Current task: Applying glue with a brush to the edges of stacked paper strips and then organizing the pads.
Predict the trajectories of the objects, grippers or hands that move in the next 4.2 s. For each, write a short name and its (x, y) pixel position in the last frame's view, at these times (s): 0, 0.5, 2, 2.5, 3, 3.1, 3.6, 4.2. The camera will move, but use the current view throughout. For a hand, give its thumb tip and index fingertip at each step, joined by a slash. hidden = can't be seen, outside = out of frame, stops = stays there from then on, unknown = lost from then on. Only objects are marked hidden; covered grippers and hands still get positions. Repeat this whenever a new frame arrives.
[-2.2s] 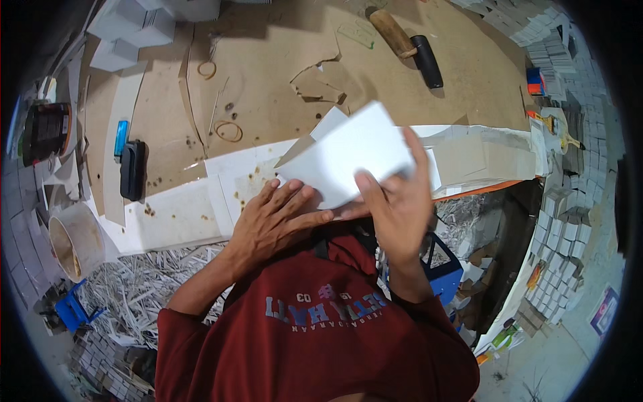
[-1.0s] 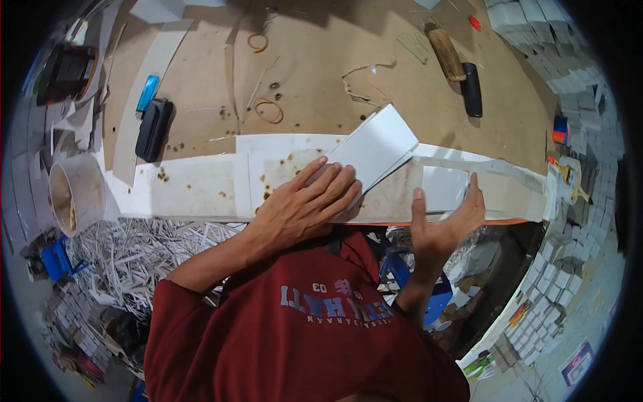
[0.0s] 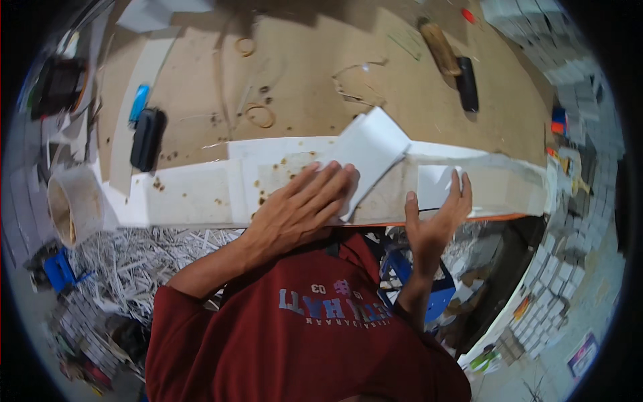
white cardboard box blank: (366, 154) (338, 162) hidden hidden hidden hidden hidden hidden
white cardboard box blank: (457, 187) (412, 172) hidden hidden hidden hidden hidden hidden
white cardboard box blank: hidden hidden (448, 185) (377, 163) (362, 154) (362, 154) hidden hidden
white cardboard box blank: hidden hidden hidden (480, 183) (467, 190) (514, 215) (382, 156) (368, 156)
left hand: (325, 227)/(343, 188) (320, 228)/(345, 187) (321, 231)/(341, 195) (322, 229)/(346, 205) (318, 230)/(339, 199) (324, 230)/(347, 190) stops
right hand: (424, 192)/(459, 173) (433, 195)/(467, 163) (433, 205)/(465, 194) (402, 170)/(427, 138) (465, 214)/(492, 209) (507, 241)/(514, 242) (426, 174)/(461, 161) (474, 222)/(492, 209)

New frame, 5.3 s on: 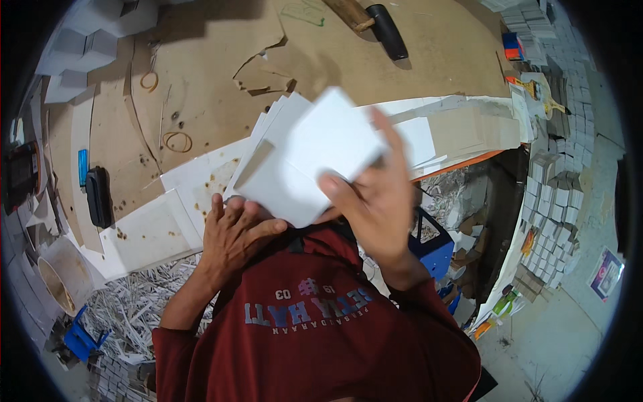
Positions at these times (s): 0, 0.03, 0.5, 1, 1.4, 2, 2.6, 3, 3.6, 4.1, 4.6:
white cardboard box blank: (313, 159) (298, 158) (295, 153) hidden hidden hidden hidden hidden hidden hidden hidden
white cardboard box blank: (432, 139) (432, 139) (417, 141) (321, 161) (290, 148) hidden hidden hidden hidden hidden hidden
white cardboard box blank: hidden hidden hidden (429, 137) (420, 140) (327, 150) (328, 109) (328, 109) (328, 109) (328, 109) hidden
white cardboard box blank: hidden hidden hidden hidden hidden (436, 139) (273, 201) (272, 191) (495, 158) (477, 157) (317, 148)
left hand: (274, 229)/(287, 207) (276, 229)/(290, 205) (277, 221)/(286, 191) (279, 224)/(303, 207) (275, 222)/(285, 194) (278, 229)/(302, 215) (275, 225)/(285, 191) (280, 226)/(290, 193) (288, 235)/(314, 189) (290, 229)/(314, 184) (287, 229)/(301, 196)
right hand: (350, 166)/(389, 123) (330, 165)/(366, 121) (401, 161)/(431, 137) (345, 171)/(388, 117) (394, 159)/(424, 130) (351, 149)/(378, 104) (335, 272)/(367, 135) (271, 266)/(257, 215) (512, 218)/(509, 179) (479, 185)/(482, 168) (323, 148)/(369, 96)

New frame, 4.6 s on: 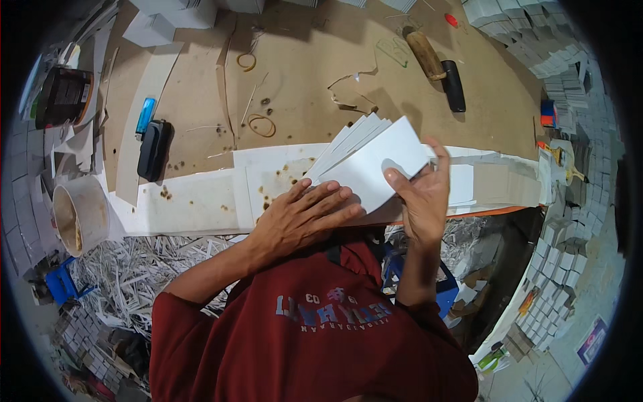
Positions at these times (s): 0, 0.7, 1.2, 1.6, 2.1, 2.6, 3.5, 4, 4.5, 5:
white cardboard box blank: (474, 184) (474, 185) (516, 190) (411, 156) (375, 155) hidden hidden hidden hidden hidden
white cardboard box blank: hidden hidden (479, 189) (479, 189) (460, 185) (398, 157) (398, 152) hidden hidden hidden
white cardboard box blank: hidden hidden hidden hidden hidden (493, 189) (456, 168) (364, 160) hidden hidden
white cardboard box blank: hidden hidden hidden hidden hidden hidden (500, 188) (459, 186) (421, 167) (367, 157)
white cardboard box blank: hidden hidden hidden hidden hidden hidden hidden hidden (493, 185) (460, 187)
left hand: (327, 235)/(352, 207) (330, 233)/(357, 196) (343, 230)/(369, 181) (339, 232)/(357, 196) (335, 229)/(339, 186) (336, 228)/(355, 190) (334, 227)/(354, 182) (337, 231)/(350, 187) (335, 229)/(349, 183) (336, 230)/(354, 189)
right hand: (388, 169)/(429, 136) (417, 190)/(458, 166) (510, 204)/(511, 197) (396, 170)/(438, 137) (431, 192)/(468, 172) (410, 173)/(435, 136) (446, 197)/(467, 170) (432, 200)/(469, 179) (433, 188)/(459, 159) (436, 200)/(464, 179)

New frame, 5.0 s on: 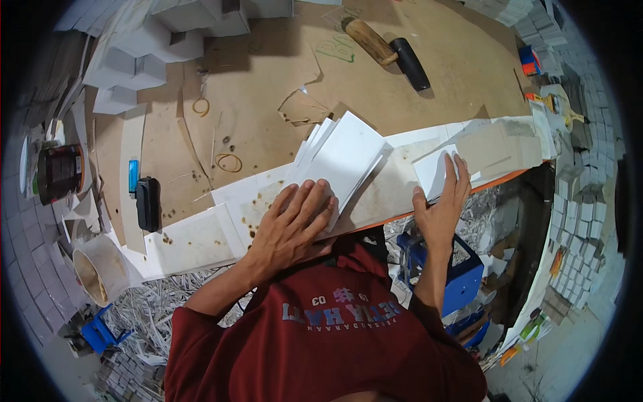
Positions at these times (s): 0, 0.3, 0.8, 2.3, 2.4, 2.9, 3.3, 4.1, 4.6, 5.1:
white cardboard box blank: (340, 164) (353, 157) hidden hidden hidden hidden hidden hidden hidden hidden
white cardboard box blank: (448, 168) (537, 182) (359, 156) hidden hidden hidden hidden hidden hidden hidden
white cardboard box blank: hidden hidden hidden (348, 160) (348, 160) (348, 160) (348, 160) (355, 148) (320, 119) (303, 98)
white cardboard box blank: hidden hidden hidden (467, 164) (467, 164) (555, 199) (401, 169) (440, 153) (348, 209) (351, 194)
left hand: (328, 241)/(333, 198) (335, 234)/(339, 185) (336, 239)/(345, 192) (333, 235)/(333, 190) (334, 234)/(333, 186) (333, 236)/(334, 186) (333, 238)/(331, 185) (373, 189)/(351, 171) (319, 148)/(327, 197) (304, 127)/(329, 129)
right hand: (427, 187)/(451, 159) (526, 206)/(519, 202) (398, 168)/(432, 134) (453, 175)/(471, 155) (459, 175)/(475, 157) (511, 233)/(524, 215) (363, 233)/(373, 198) (434, 220)/(439, 194) (337, 269)/(372, 204) (361, 206)/(397, 145)

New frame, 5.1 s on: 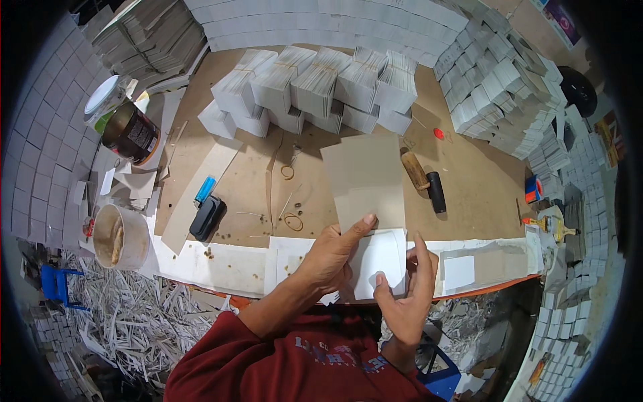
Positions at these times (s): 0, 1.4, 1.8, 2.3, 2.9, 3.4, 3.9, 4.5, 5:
white cardboard box blank: (366, 196) (315, 242) (309, 233) (172, 276) hidden hidden hidden hidden hidden
white cardboard box blank: (380, 263) (353, 341) (342, 328) (465, 262) (490, 238) (468, 260) (497, 258) (492, 232) (518, 264)
white cardboard box blank: hidden (416, 247) (416, 247) (416, 247) (416, 247) (398, 242) (404, 224) (407, 276) (393, 248)
left hand: (367, 213)/(377, 220) (319, 237)/(327, 229) (305, 221)/(314, 219) (187, 275)/(195, 274) (302, 310)/(299, 289) (368, 246)/(388, 239) (365, 222)/(361, 208) (401, 290)/(404, 271) (357, 279)/(375, 260)
right hand: (382, 275)/(415, 238) (423, 284)/(414, 270) (361, 334)/(355, 306) (466, 315)/(457, 305) (463, 277)/(481, 261) (464, 305)/(475, 284) (488, 295)/(498, 283) (449, 237)/(489, 233) (503, 294)/(515, 279)

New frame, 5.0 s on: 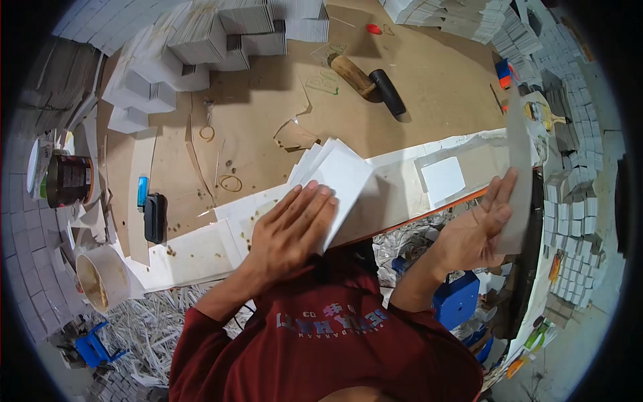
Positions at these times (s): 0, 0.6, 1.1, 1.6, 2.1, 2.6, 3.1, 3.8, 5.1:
white cardboard box blank: (517, 171) (344, 189) (341, 182) (336, 174) (336, 174) hidden hidden hidden hidden
white cardboard box blank: (460, 174) (460, 174) (460, 174) (449, 176) (525, 195) (341, 173) (332, 178) hidden hidden
white cardboard box blank: hidden hidden hidden hidden hidden (464, 172) (449, 176) (344, 173) hidden
left hand: (318, 226)/(329, 199) (334, 247)/(321, 205) (325, 255)/(326, 215) (329, 246)/(329, 206) (332, 247)/(331, 195) (327, 248)/(331, 212) (323, 246)/(316, 212) (328, 248)/(332, 215) (334, 243)/(331, 193)
right hand: (506, 210)/(516, 188) (363, 223)/(357, 208) (356, 169)/(378, 140) (424, 191)/(454, 166) (510, 195)/(511, 187) (352, 184)/(380, 152) (429, 188)/(450, 171) (364, 170)/(393, 139) (474, 174)/(473, 161)

